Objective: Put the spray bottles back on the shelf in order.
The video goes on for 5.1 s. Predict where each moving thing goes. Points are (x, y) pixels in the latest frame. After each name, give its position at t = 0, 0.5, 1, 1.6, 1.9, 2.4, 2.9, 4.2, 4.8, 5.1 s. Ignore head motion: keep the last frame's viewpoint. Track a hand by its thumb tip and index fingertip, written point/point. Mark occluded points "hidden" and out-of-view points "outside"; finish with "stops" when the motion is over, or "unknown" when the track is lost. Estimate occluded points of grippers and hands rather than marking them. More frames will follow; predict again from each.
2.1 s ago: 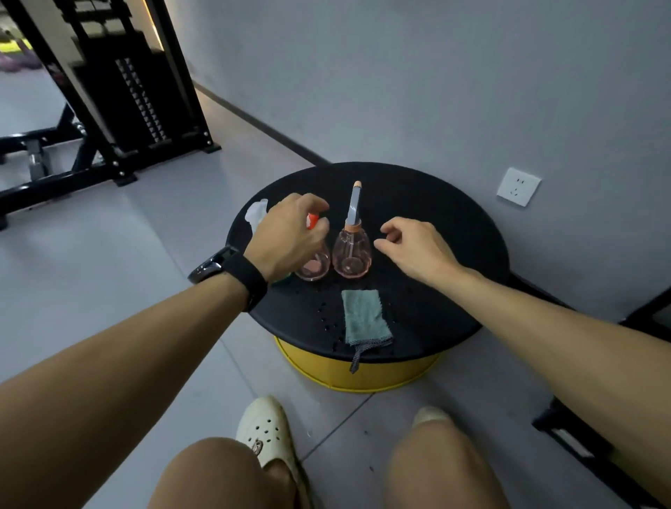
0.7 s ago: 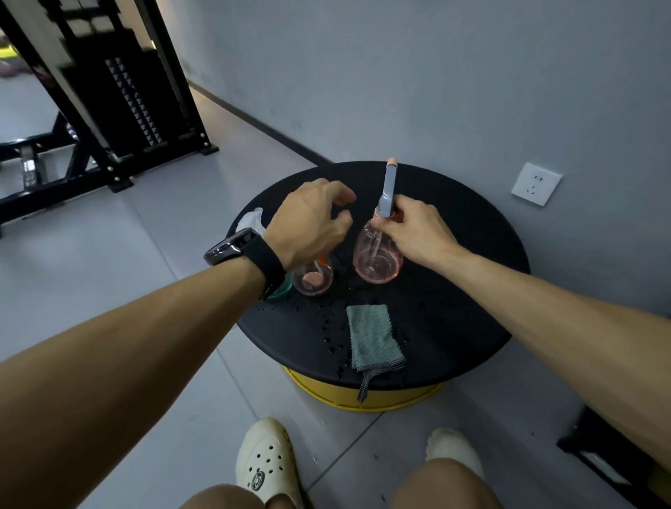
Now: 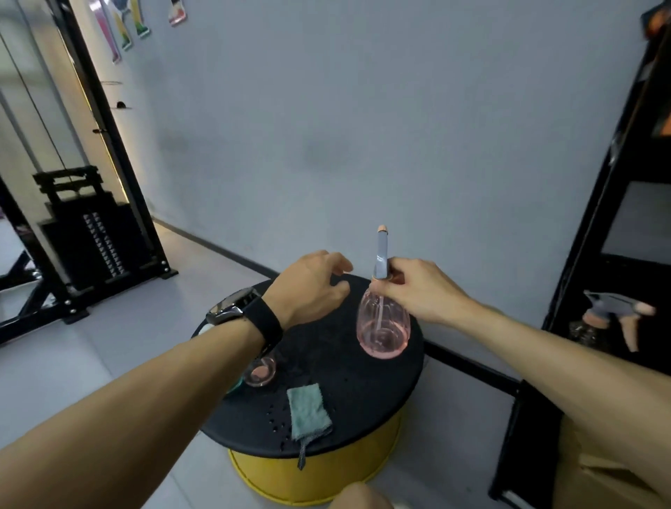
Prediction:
pink spray bottle with grey head: (383, 315) (510, 325) outside outside outside outside (670, 369) outside stops
left hand: (346, 279)/(349, 264) (452, 258)/(455, 240) (579, 276)/(581, 263) (670, 303)/(670, 291) outside (665, 303)/(659, 297) (649, 310)/(652, 306) (382, 278)/(388, 267) (251, 321)/(258, 311) (221, 334)/(227, 326)
right hand: (368, 282)/(373, 279) (483, 276)/(492, 276) (666, 308)/(670, 308) outside outside (662, 337)/(664, 335) (655, 336)/(655, 330) (425, 264)/(408, 249) (303, 322)/(293, 311) (290, 339)/(283, 329)

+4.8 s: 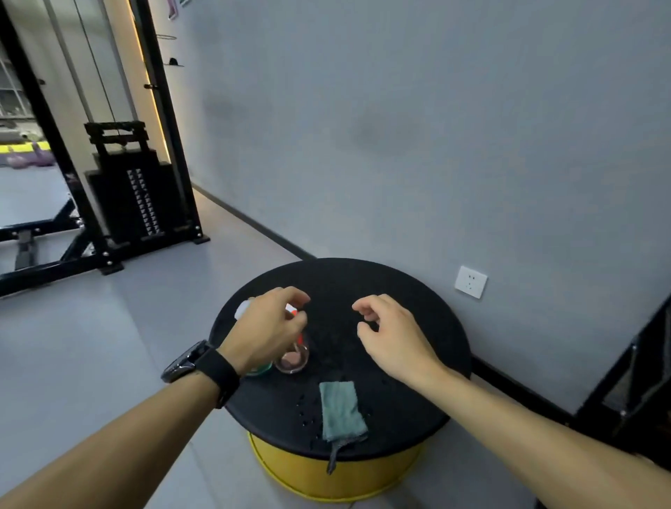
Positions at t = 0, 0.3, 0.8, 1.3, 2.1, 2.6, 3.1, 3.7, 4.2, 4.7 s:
clear spray bottle with red trigger: (292, 349) (292, 349) (292, 349) (277, 339) (290, 336) (338, 320) (406, 309) (554, 305) outside outside
left hand: (302, 309)/(309, 298) (264, 316)/(270, 308) (254, 341)/(259, 335) (258, 347)/(265, 343) (266, 343)/(275, 341) (303, 311)/(311, 308) (346, 268)/(350, 263) (432, 231)/(435, 224) (552, 212)/(553, 206) outside
right hand: (362, 320)/(351, 304) (338, 333)/(331, 320) (292, 338)/(305, 318) (280, 324)/(288, 320) (297, 312)/(296, 315) (337, 289)/(336, 285) (392, 263)/(383, 253) (503, 226)/(498, 249) (669, 216)/(619, 232) outside

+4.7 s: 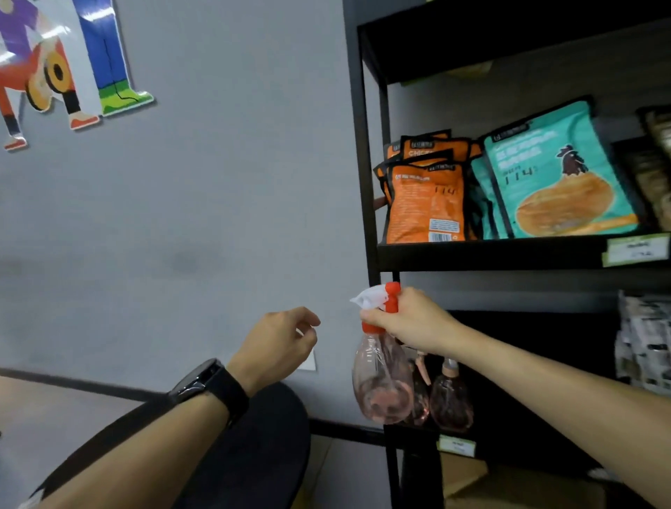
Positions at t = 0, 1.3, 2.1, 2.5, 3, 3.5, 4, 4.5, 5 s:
clear spray bottle with red trigger: (382, 367) (520, 383) (496, 384) (495, 385) (496, 388) (489, 381) stops
left hand: (309, 324)/(319, 317) (452, 338)/(460, 329) (454, 341)/(462, 331) (454, 338)/(460, 330) (450, 335)/(456, 326) (437, 321)/(443, 309) (392, 315)/(396, 295) (278, 337)/(282, 317) (127, 436)/(134, 413)
right hand: (362, 310)/(367, 319) (508, 352)/(499, 337) (488, 361)/(503, 375) (486, 364)/(494, 373) (487, 370)/(488, 356) (497, 338)/(514, 318) (436, 314)/(447, 295) (308, 337)/(323, 313) (150, 418)/(173, 390)

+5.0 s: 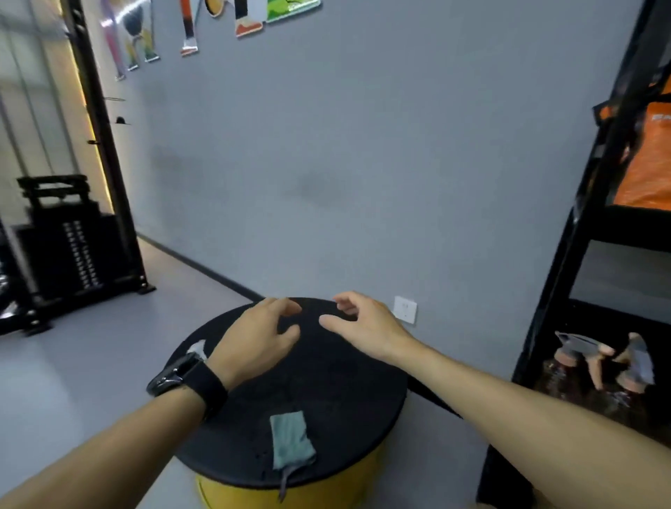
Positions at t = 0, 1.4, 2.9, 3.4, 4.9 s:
green spray bottle with white head: (197, 353) (191, 385) (307, 313) (428, 307) outside
left hand: (296, 325)/(298, 307) (162, 401)/(163, 390) (261, 292)/(263, 279) (382, 268)/(386, 250) outside
right hand: (319, 317)/(331, 298) (176, 372)/(195, 354) (289, 276)/(304, 269) (401, 254)/(410, 254) outside

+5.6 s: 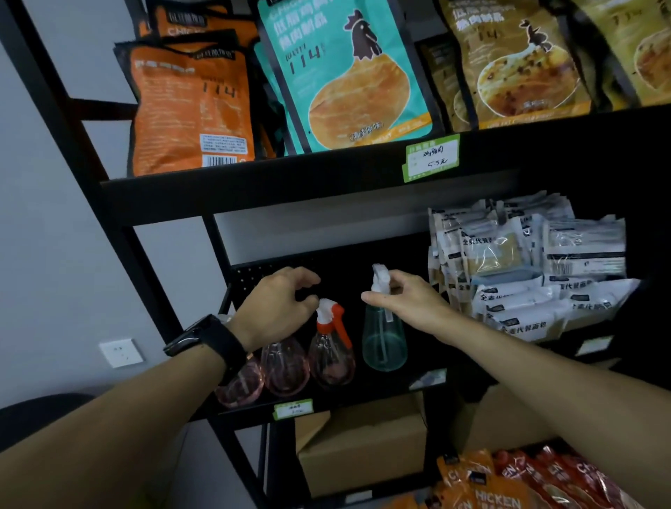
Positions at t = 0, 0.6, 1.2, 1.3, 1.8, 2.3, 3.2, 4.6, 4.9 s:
green spray bottle with white head: (384, 329) (370, 338) (357, 342) stops
pink spray bottle with grey head: (240, 379) (240, 379) (240, 379) (240, 379) (240, 379) (208, 376) stops
left hand: (314, 292)/(320, 274) (308, 287)/(312, 272) (263, 274)/(269, 261) (247, 274)/(254, 262) (157, 295)/(171, 285) (165, 355)/(179, 346) (169, 365)/(182, 354) (173, 343)/(186, 326) (203, 329)/(204, 326)
right hand: (362, 293)/(369, 282) (350, 308)/(359, 297) (346, 314)/(369, 264) (340, 308)/(364, 255) (256, 288)/(280, 241) (206, 331)/(209, 317) (221, 320)/(217, 314) (226, 285)/(234, 302) (256, 291)/(265, 291)

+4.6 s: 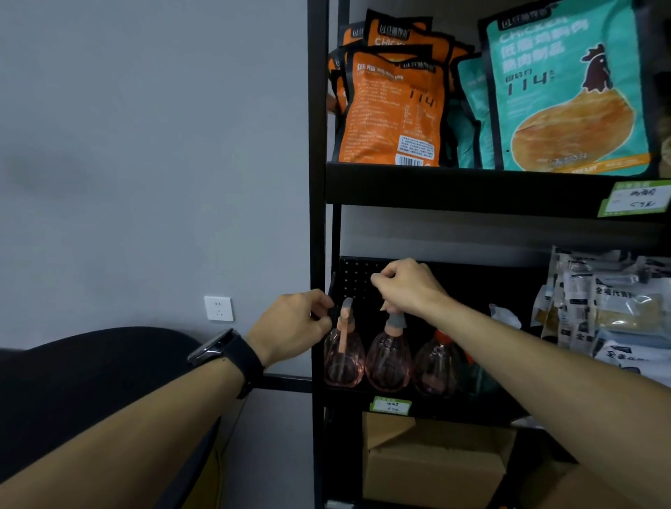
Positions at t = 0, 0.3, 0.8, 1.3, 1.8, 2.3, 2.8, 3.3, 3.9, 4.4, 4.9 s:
left hand: (327, 313)/(333, 301) (355, 308)/(348, 305) (356, 303)/(352, 313) (354, 309)/(349, 316) (350, 302)/(356, 306) (351, 302)/(357, 303) (351, 304)/(357, 309) (349, 304)/(352, 316) (346, 308)/(348, 321) (363, 293)/(369, 276) (415, 300)/(411, 307)
right hand: (376, 274)/(377, 291) (399, 286)/(404, 288) (393, 303)/(402, 309) (391, 308)/(398, 312) (396, 310)/(389, 306) (390, 310)/(384, 311) (405, 304)/(383, 302) (392, 311)/(392, 311) (397, 312)/(394, 313) (421, 267)/(431, 267) (464, 289)/(472, 291)

